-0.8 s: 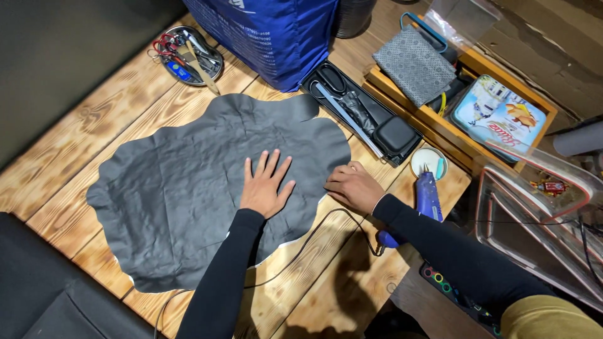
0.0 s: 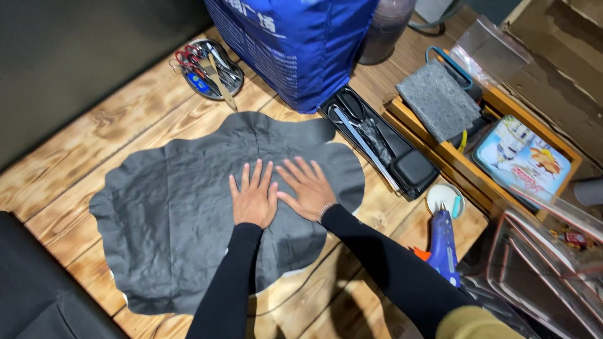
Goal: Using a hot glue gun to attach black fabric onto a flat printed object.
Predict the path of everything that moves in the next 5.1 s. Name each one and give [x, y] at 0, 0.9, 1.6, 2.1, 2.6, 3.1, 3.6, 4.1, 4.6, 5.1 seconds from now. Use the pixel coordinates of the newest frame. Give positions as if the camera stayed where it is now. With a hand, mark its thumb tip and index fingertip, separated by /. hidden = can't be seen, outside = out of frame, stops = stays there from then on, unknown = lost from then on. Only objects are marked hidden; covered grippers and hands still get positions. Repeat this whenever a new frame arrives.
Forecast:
left hand: [275, 185]/[270, 163] [275, 166]/[260, 148] [289, 144]/[284, 120] [295, 153]/[306, 133] [303, 157]/[317, 134] [293, 140]/[284, 118] [296, 141]/[297, 120] [303, 151]/[311, 134] stops
right hand: [279, 195]/[279, 167] [318, 122]/[316, 113] [323, 118]/[320, 117] [327, 120]/[324, 121] [332, 116]/[327, 121] [299, 148]/[312, 119] [297, 160]/[309, 130] [302, 162]/[327, 130] [303, 160]/[321, 127] [304, 162]/[318, 131]

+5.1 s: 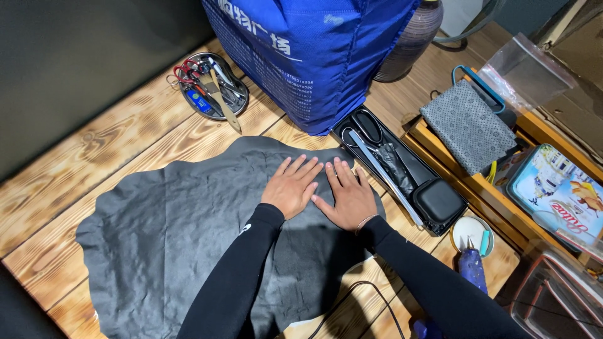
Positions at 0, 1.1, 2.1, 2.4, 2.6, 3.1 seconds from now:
left hand: [316, 185]/[321, 166] [291, 243]/[263, 215] [328, 285]/[328, 260] [332, 288]/[335, 263] [334, 291]/[336, 263] [329, 209]/[323, 185]
right hand: [314, 198]/[330, 163] [318, 249]/[314, 214] [325, 246]/[325, 209] [314, 238]/[311, 202] [325, 228]/[341, 188] [330, 225]/[345, 186]

